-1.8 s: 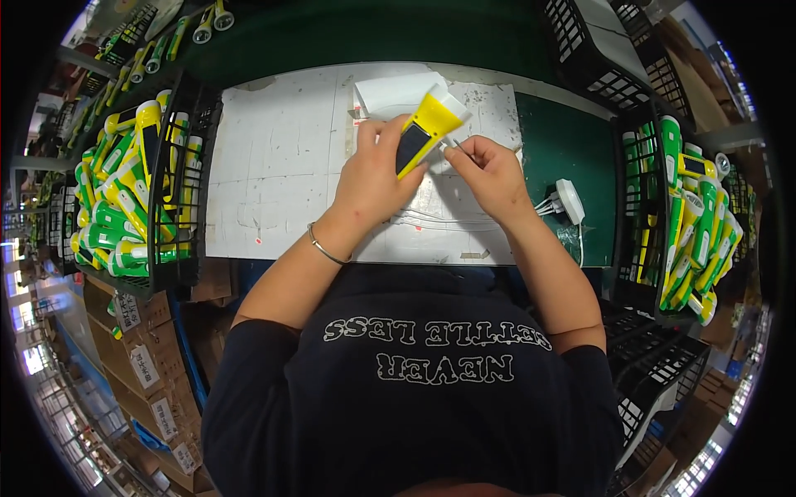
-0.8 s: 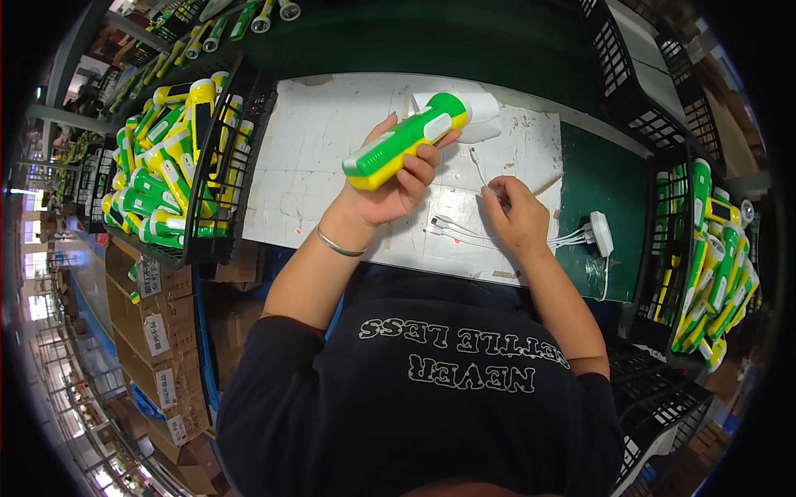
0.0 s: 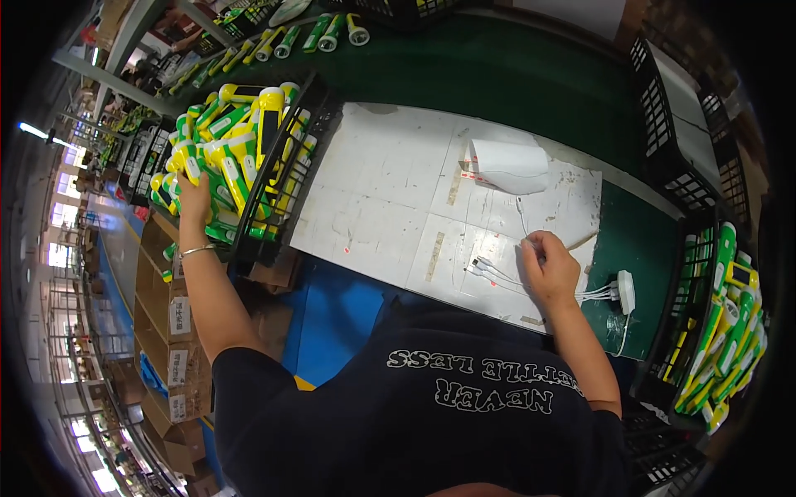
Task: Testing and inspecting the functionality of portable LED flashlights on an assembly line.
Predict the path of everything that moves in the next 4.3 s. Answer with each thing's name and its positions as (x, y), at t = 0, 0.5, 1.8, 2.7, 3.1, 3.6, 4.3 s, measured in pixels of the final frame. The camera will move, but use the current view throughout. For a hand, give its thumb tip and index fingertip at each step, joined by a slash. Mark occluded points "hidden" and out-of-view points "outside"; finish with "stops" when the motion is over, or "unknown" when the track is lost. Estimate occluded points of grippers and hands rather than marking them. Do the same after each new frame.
green and yellow flashlight: (356, 30) (356, 30) (356, 30) (356, 30) (356, 30) (372, 28) (412, 84)
left hand: (203, 171)/(178, 167) (282, 113)/(265, 96) (306, 107)/(290, 99) (306, 108)/(292, 103) (323, 98)/(306, 77) (402, 60)/(385, 39) (391, 59)/(412, 60)
right hand: (524, 246)/(534, 241) (525, 249)/(533, 244) (531, 244)/(536, 242) (531, 245)/(536, 243) (534, 247)/(537, 245) (534, 256)/(534, 245) (540, 249)/(537, 242)

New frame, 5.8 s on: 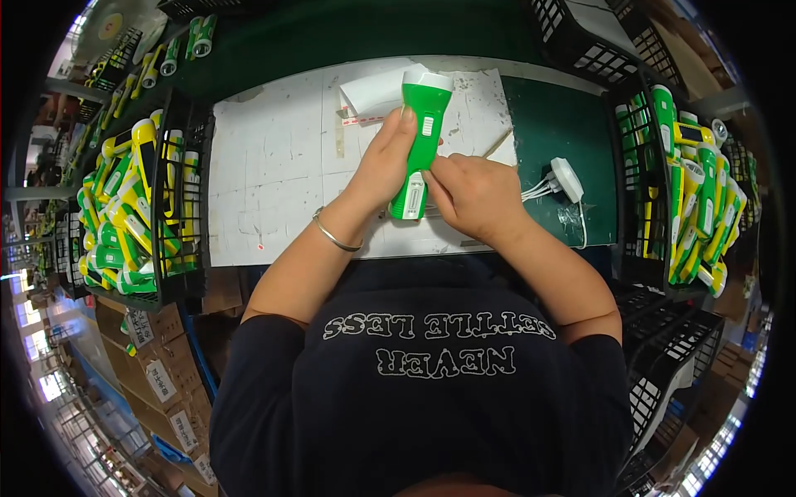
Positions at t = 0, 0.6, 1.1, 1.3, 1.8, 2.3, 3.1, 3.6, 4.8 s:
green and yellow flashlight: (419, 143) (409, 154) (421, 156) (409, 153) (363, 150) (404, 122) (330, 87) (119, 129) (137, 92)
green and yellow flashlight: (204, 36) (204, 36) (204, 36) (204, 36) (204, 36) (204, 36) (204, 36) (204, 36) (353, 50)
white charging cable: hidden hidden (474, 185) (468, 179) (423, 144) (453, 161) (443, 165) (425, 155) (436, 163)
small metal key tool: hidden hidden (475, 135) (470, 133) (457, 128) (446, 124) (455, 140) (447, 147) hidden
left hand: (403, 110)/(428, 117) (396, 110)/(429, 124) (412, 175)/(415, 132) (346, 191)/(354, 158) (381, 175)/(367, 151) (411, 168)/(390, 126) (349, 127)/(314, 91) (140, 138)/(113, 136) (334, 52)/(334, 10)
right hand: (434, 177)/(441, 176) (408, 137)/(445, 146) (453, 164)/(441, 117) (467, 175)/(455, 118) (416, 147)/(423, 130) (426, 143)/(428, 146) (433, 152)/(438, 157) (434, 151)/(442, 136) (450, 165)/(454, 130)

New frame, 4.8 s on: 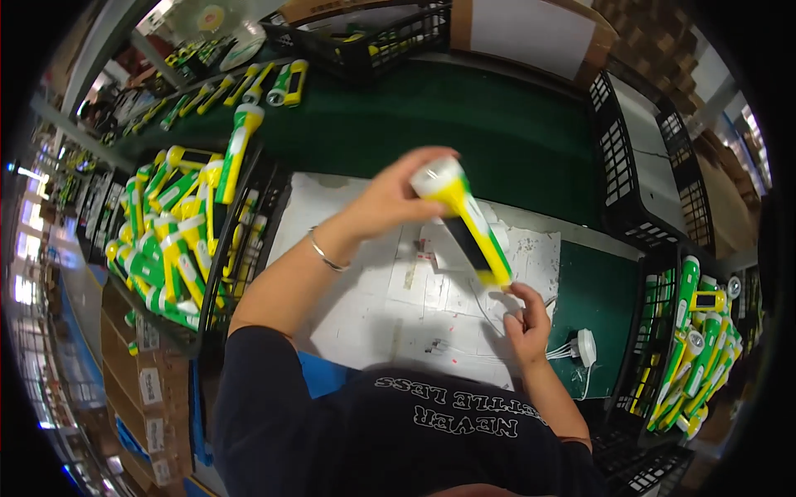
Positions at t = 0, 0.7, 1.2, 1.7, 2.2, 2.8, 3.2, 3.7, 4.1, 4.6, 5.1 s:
green and yellow flashlight: (236, 152) (218, 143) (213, 175) stops
green and yellow flashlight: (463, 224) (504, 321) (502, 300) (481, 287) (472, 304) (479, 307) (480, 310) (487, 323) (466, 318) (451, 277) (469, 284)
white charging cable: (486, 317) hidden hidden (502, 338) (499, 338) (505, 343) (509, 346) (514, 350) (510, 346) (485, 308) (497, 319)
small metal key tool: hidden hidden hidden (515, 336) (515, 342) (520, 332) (523, 325) (528, 316) (512, 300) (494, 284) (507, 289)
left hand: (443, 208)/(449, 152) (240, 152)/(235, 133) (289, 147)/(274, 124) (473, 247)/(495, 260) (476, 264)/(490, 283) (476, 267)/(491, 272) (478, 269)/(488, 270) (468, 334)/(474, 297) (434, 348)/(436, 313) (443, 314)/(435, 276) (448, 312)/(447, 271)
right hand: (497, 322)/(510, 291) (491, 349)/(485, 313) (490, 322)/(494, 302) (494, 343)/(517, 305) (503, 344)/(510, 326) (476, 354)/(487, 356) (470, 327)/(497, 328) (498, 340)/(504, 289) (489, 334)/(495, 283) (478, 296)/(479, 294) (484, 301)/(485, 301)

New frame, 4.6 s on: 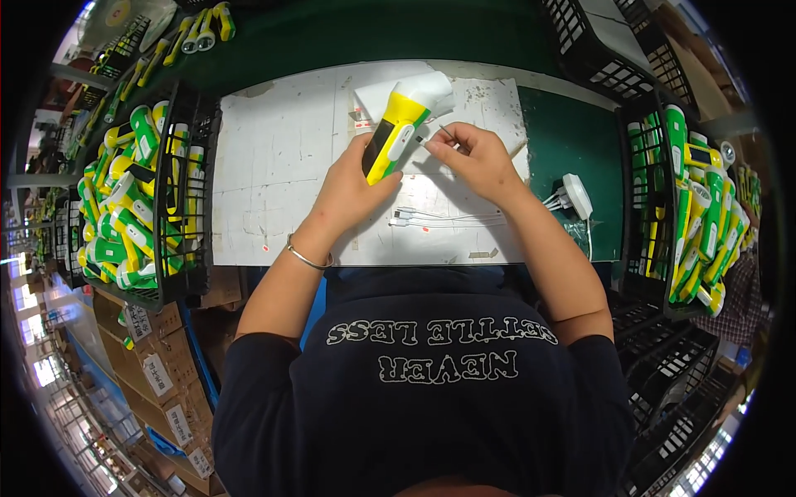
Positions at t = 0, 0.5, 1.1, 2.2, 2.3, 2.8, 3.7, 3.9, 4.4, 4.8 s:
green and yellow flashlight: (393, 134) (413, 134) (282, 91) (149, 128) stops
green and yellow flashlight: (224, 21) (224, 21) (224, 21) (228, 22) (230, 21) (332, 82) (421, 126) (425, 132) (424, 139) (452, 133)
white charging cable: (445, 165) (463, 174) (464, 179) (442, 180) (441, 178) (441, 169) hidden hidden hidden (477, 197)
small metal key tool: (446, 133) (463, 135) (476, 163) hidden hidden hidden hidden hidden hidden (514, 130)
left hand: (397, 179)/(379, 142) (403, 175)/(386, 128) (302, 121)/(249, 91) (253, 37)/(245, 29) (246, 34)/(240, 28) (303, 56)/(342, 61) (422, 94)/(433, 103) (412, 93)/(437, 101) (415, 98)/(442, 111) (456, 157)/(450, 126)
right hand: (430, 149)/(434, 150) (439, 152)/(442, 156) (450, 165)/(456, 165) (459, 176)/(459, 169) (461, 174)/(461, 167) (460, 161)/(460, 154) (454, 157)/(462, 154) (443, 175)/(448, 169) (440, 148)/(476, 159) (479, 139)/(485, 104)

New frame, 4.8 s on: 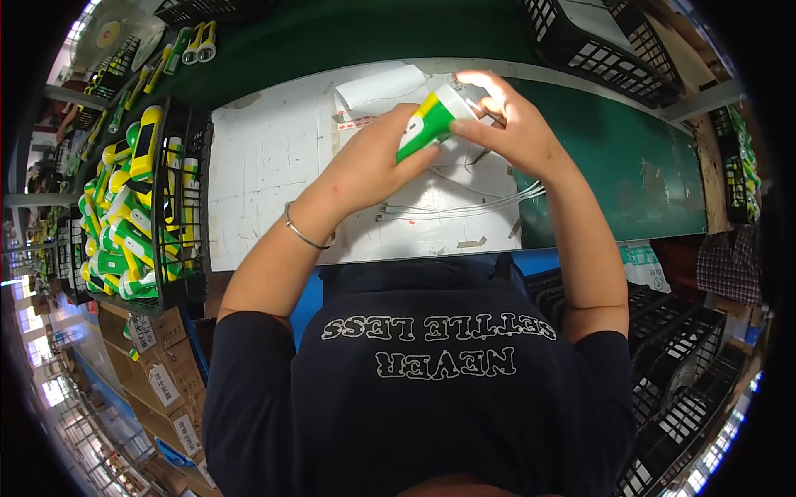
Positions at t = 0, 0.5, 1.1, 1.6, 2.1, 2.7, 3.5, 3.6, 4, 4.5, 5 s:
green and yellow flashlight: (429, 124) (398, 143) (302, 132) (294, 146) stops
small metal key tool: (490, 116) (465, 128) (440, 140) stops
black crate full of flashlights: (143, 209) (143, 209) (143, 209) (143, 209) (145, 220) (161, 204) (150, 97) (227, 45) (609, 129) (571, 129) (560, 119)
left hand: (432, 146)/(426, 117) (371, 176)/(370, 143) (298, 165)/(273, 130) (135, 272)/(98, 268) (94, 267)/(84, 270) (105, 226)/(104, 223) (61, 158)/(64, 160) (70, 116)/(75, 119) outside (514, 99)/(500, 98) (507, 105)/(499, 105)
right hand: (454, 126)/(460, 94) (438, 153)/(441, 115) (607, 117)/(630, 109) (555, 47)/(566, 27) (170, 218)/(193, 207) (173, 215)/(195, 188) outside (689, 85)/(668, 65) (747, 216)/(744, 204) (691, 161)/(693, 157) (671, 145)/(673, 147)

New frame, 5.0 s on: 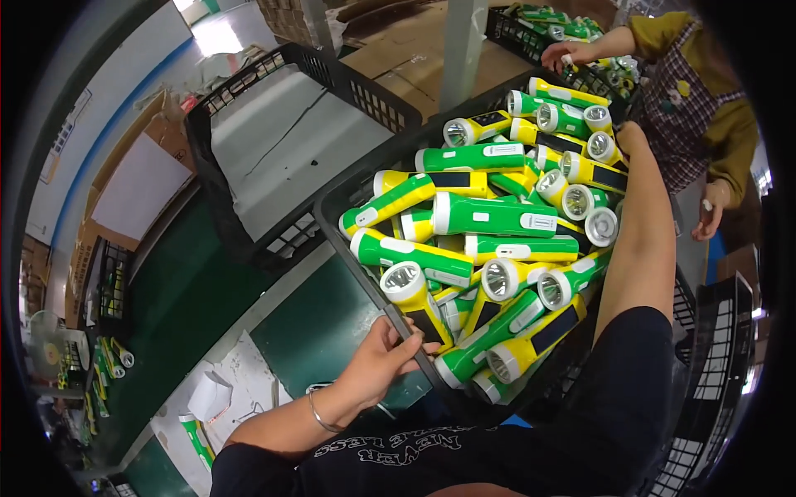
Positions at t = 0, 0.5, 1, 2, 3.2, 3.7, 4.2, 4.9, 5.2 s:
black crate full of flashlights: (491, 236) (515, 252) (510, 274) (510, 274) (510, 274) (510, 274) (676, 209) (696, 309) (696, 309)
black crate with white paper liner: (715, 379) (715, 379) outside outside (234, 471) (184, 468) (196, 465) (196, 477) (199, 481)
left hand: (415, 333)/(411, 326) (417, 318)/(414, 321) (355, 324)/(361, 306) (277, 447)/(321, 441) outside outside outside outside outside
right hand: (610, 136)/(613, 133) (693, 174)/(693, 164) (670, 461)/(688, 456) outside outside (264, 496)/(219, 449) (657, 279)/(675, 262) (568, 429)/(579, 425) (534, 417)/(534, 407)

